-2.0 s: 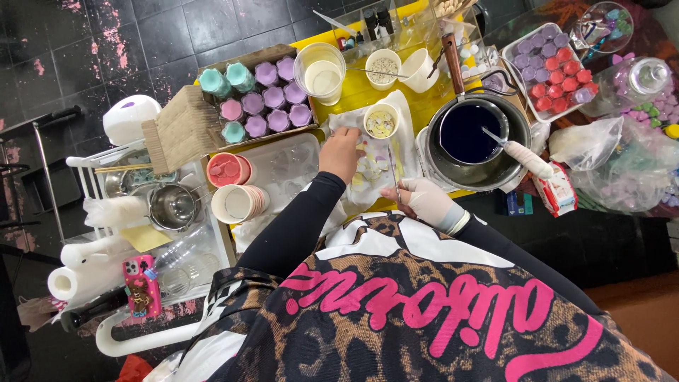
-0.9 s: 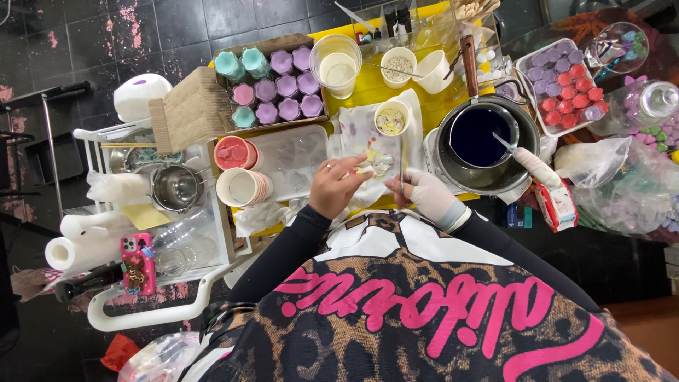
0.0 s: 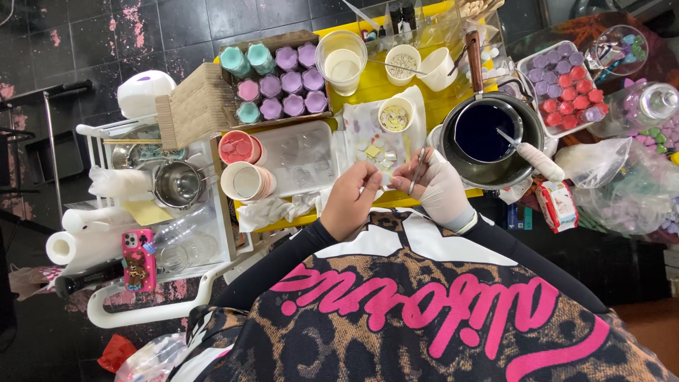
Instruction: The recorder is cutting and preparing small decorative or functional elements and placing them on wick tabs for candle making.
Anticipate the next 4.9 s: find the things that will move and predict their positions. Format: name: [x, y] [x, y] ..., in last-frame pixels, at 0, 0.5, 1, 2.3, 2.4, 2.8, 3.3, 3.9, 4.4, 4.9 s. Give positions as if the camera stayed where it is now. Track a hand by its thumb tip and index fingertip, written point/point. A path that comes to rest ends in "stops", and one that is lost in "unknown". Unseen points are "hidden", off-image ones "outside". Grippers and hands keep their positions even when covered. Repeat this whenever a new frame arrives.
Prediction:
small metal scissors: [417, 172] [397, 190] [398, 192] [398, 193] [398, 193] [399, 192] [399, 191] [401, 186] [394, 192] [407, 174]
pale yellow adhesive sticker strip: [384, 181] [384, 153] [392, 156] [393, 159] [393, 159] [395, 161] [392, 161] [385, 155] [388, 166] [384, 170]
left hand: [379, 179]/[376, 182] [377, 152]/[378, 157] [385, 155]/[385, 160] [387, 155]/[384, 164] [388, 155]/[384, 164] [388, 158]/[383, 166] [384, 158]/[381, 166] [379, 154]/[384, 163] [384, 167]/[382, 169] [374, 171]/[383, 171]
right hand: [397, 182]/[412, 168] [385, 215]/[388, 214] [382, 215]/[390, 214] [381, 214]/[385, 213] [383, 212]/[389, 214] [383, 211]/[393, 214] [384, 206]/[392, 213] [389, 204]/[391, 205] [387, 209]/[401, 214] [390, 184]/[400, 164]

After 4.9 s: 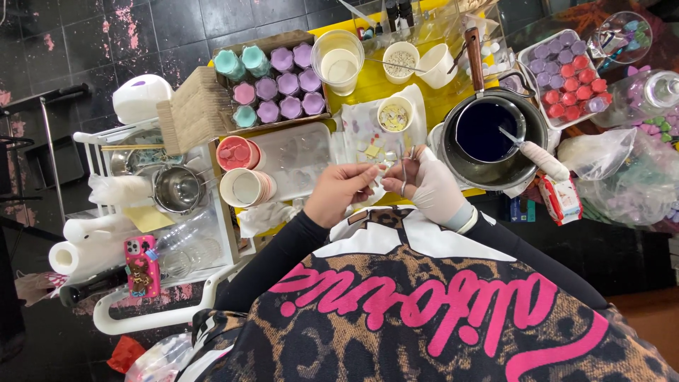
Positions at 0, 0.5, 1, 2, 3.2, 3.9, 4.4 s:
small metal scissors: [404, 173] [409, 172] [390, 188] [394, 188] [393, 178] [393, 154] [401, 162]
pale yellow adhesive sticker strip: [382, 170] [382, 176] [374, 149] [382, 156] [386, 147] [393, 125] [390, 121]
left hand: [372, 171]/[381, 170] [371, 179]/[376, 182] [362, 153]/[366, 152] [382, 163]/[382, 165] [380, 153]/[382, 155] [391, 129]/[389, 130] [391, 122]/[385, 124]
right hand: [387, 183]/[398, 163] [393, 182]/[407, 162] [376, 214]/[389, 210] [382, 208]/[390, 205] [380, 193]/[391, 204] [384, 163]/[377, 170] [386, 168]/[385, 181]

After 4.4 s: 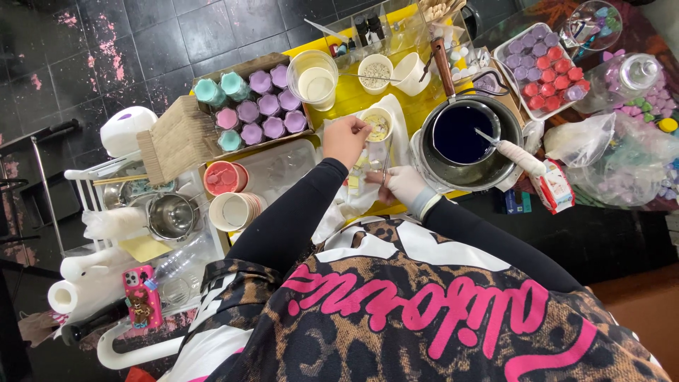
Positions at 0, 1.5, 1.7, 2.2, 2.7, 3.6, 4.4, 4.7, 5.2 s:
small metal scissors: [385, 167] [376, 194] [373, 188] [370, 189] [366, 192] [367, 189] [370, 170] [375, 159] [384, 159]
pale yellow adhesive sticker strip: [370, 127] [364, 176] [349, 159] [354, 162] [344, 156] [352, 160] [363, 142] [371, 134] hidden
left hand: [371, 128]/[366, 131] [371, 185]/[374, 174] [346, 164]/[346, 149] [340, 164]/[336, 145] [330, 159]/[310, 133] [344, 163]/[322, 147] [355, 140]/[338, 134] [367, 132]/[351, 122] [369, 125]/[365, 120]
right hand: [370, 174]/[371, 187] [377, 225]/[375, 221] [370, 213]/[369, 213] [365, 212]/[372, 208] [364, 217]/[379, 210] [362, 212]/[375, 208] [364, 181]/[376, 195] [367, 167]/[377, 182] [376, 167]/[383, 185]

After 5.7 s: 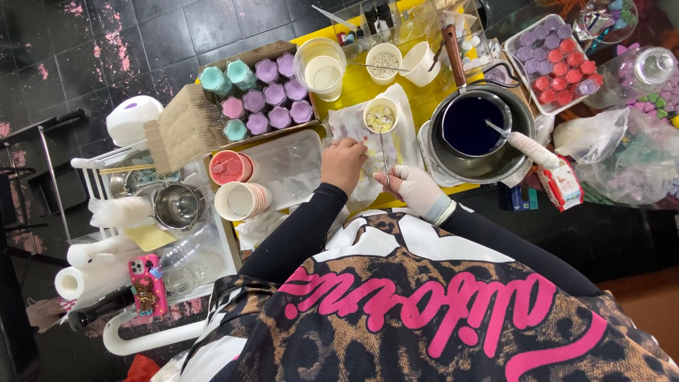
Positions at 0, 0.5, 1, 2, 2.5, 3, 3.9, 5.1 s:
small metal scissors: [385, 166] [378, 172] [374, 181] [378, 185] [377, 185] [376, 184] stops
pale yellow adhesive sticker strip: hidden [348, 142] [354, 139] [359, 151] [357, 153] [358, 152] [359, 152] [347, 152]
left hand: [363, 157]/[363, 147] [345, 140]/[346, 137] [344, 147]/[350, 147] [356, 154]/[357, 158] [356, 156]/[353, 157] [354, 154]/[354, 157] [356, 153]/[353, 158] [341, 153]/[345, 154]
right hand: [377, 176]/[392, 192] [372, 185]/[385, 195] [366, 198]/[380, 191] [373, 202]/[382, 198] [372, 204]/[384, 200] [372, 203]/[384, 199] stops

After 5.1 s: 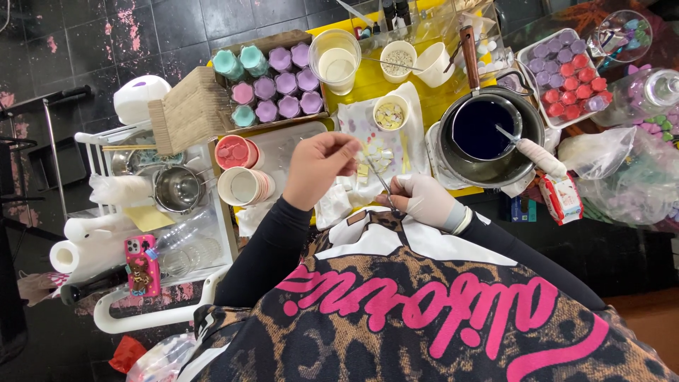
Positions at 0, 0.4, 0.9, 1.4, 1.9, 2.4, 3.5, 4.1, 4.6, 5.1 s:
small metal scissors: [382, 183] [402, 173] [403, 168] [384, 182] [386, 184] [387, 185] [388, 173] [394, 148] [396, 152] [392, 162]
pale yellow adhesive sticker strip: [363, 147] [379, 176] [381, 177] [362, 147] [364, 150] [374, 157] [380, 138] [391, 122] [386, 112] [382, 127]
left hand: [356, 148]/[360, 150] [370, 172]/[375, 173] [373, 178]/[376, 182] [352, 146]/[359, 149] [354, 149]/[358, 151] [366, 159]/[369, 165] [373, 140]/[373, 147] [391, 118]/[389, 127] [380, 116]/[385, 108] [369, 123]/[371, 123]
right hand: [386, 200]/[398, 204] [389, 181]/[400, 168] [391, 176]/[404, 159] [379, 203]/[393, 205] [383, 206]/[396, 207] [382, 207]/[393, 208] [381, 184]/[394, 196] [393, 154]/[392, 169] [388, 162]/[399, 180] [383, 176]/[386, 180]

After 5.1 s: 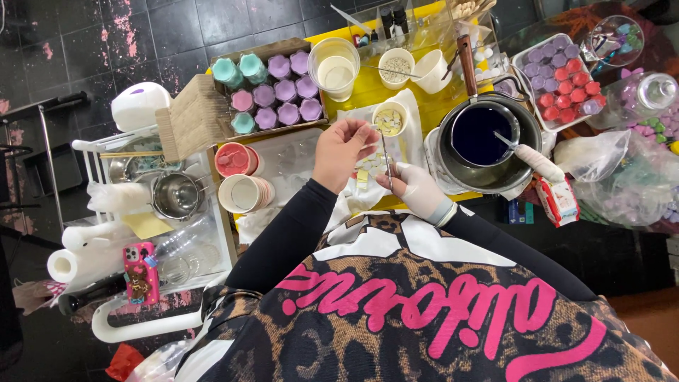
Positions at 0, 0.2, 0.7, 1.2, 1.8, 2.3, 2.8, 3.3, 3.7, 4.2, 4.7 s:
left hand: [363, 127]/[365, 127] [367, 137]/[371, 137] [367, 141]/[370, 143] [368, 144]/[371, 146] [368, 141]/[372, 142] [378, 130]/[385, 134] [384, 124]/[388, 130] [387, 117]/[387, 125] [364, 146]/[362, 139] [366, 164]/[367, 163] [369, 162]/[368, 151]
right hand: [378, 179]/[382, 184] [379, 186]/[385, 187] [378, 189]/[379, 189] [376, 190]/[382, 191] [376, 186]/[381, 189] [385, 168]/[388, 181] [384, 162]/[392, 175] [385, 162]/[397, 179] [385, 179]/[393, 194] [381, 188]/[396, 203] [383, 188]/[392, 202]

